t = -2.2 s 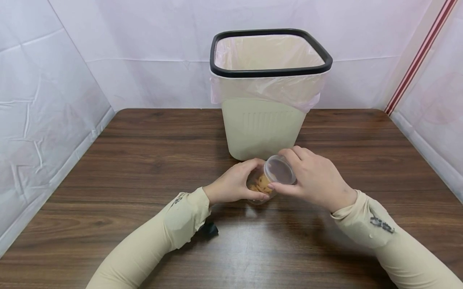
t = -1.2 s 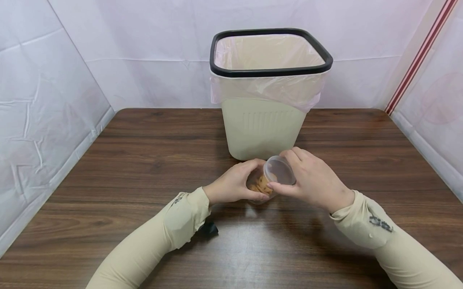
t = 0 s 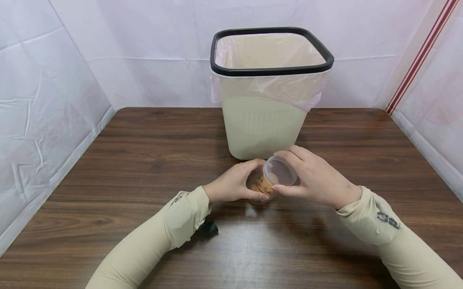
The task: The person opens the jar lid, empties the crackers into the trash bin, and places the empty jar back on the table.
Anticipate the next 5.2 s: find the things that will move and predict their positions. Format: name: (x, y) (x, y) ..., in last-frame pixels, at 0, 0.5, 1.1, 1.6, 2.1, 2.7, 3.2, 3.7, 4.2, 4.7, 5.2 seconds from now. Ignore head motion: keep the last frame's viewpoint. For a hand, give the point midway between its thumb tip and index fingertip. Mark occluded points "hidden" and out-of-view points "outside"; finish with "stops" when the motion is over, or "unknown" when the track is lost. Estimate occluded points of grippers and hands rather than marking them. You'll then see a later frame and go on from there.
round translucent jar lid: (279, 172) (280, 173) (281, 175) (281, 177) (281, 180) (281, 183) (281, 180) (282, 178) (288, 173) (293, 168) (294, 166)
right hand: (268, 171) (267, 171) (269, 173) (271, 176) (270, 180) (271, 182) (272, 178) (274, 177) (277, 172) (281, 166) (282, 163)

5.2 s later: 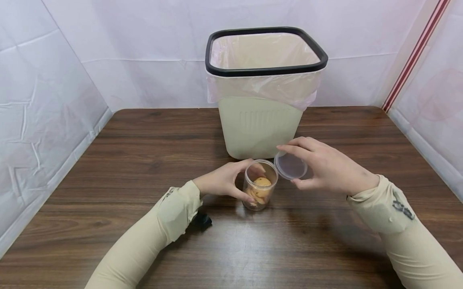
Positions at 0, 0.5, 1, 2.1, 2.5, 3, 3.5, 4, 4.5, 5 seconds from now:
round translucent jar lid: (291, 165) (293, 163) (297, 159) (311, 153) (313, 153) (316, 153) (318, 153) (320, 155) stops
right hand: (279, 162) (281, 161) (286, 158) (299, 152) (301, 153) (305, 153) (307, 153) (308, 153) (308, 155) (309, 157)

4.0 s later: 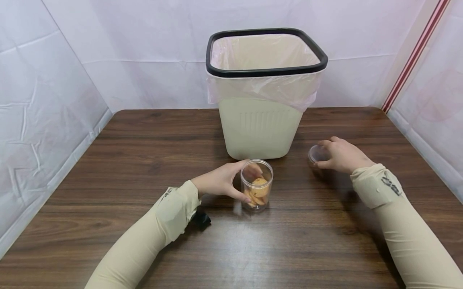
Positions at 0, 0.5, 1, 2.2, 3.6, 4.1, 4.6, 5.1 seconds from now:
right hand: (308, 154) (308, 156) (309, 158) (308, 159) (300, 145) (298, 143) (298, 141) (298, 137)

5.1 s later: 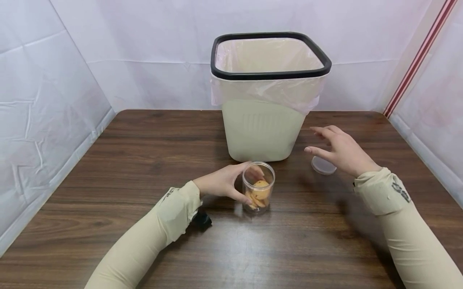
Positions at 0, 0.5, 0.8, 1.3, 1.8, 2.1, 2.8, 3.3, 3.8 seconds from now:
right hand: (300, 140) (302, 136) (302, 133) (305, 127) (311, 118) (315, 113) (320, 100) (322, 91) (321, 84)

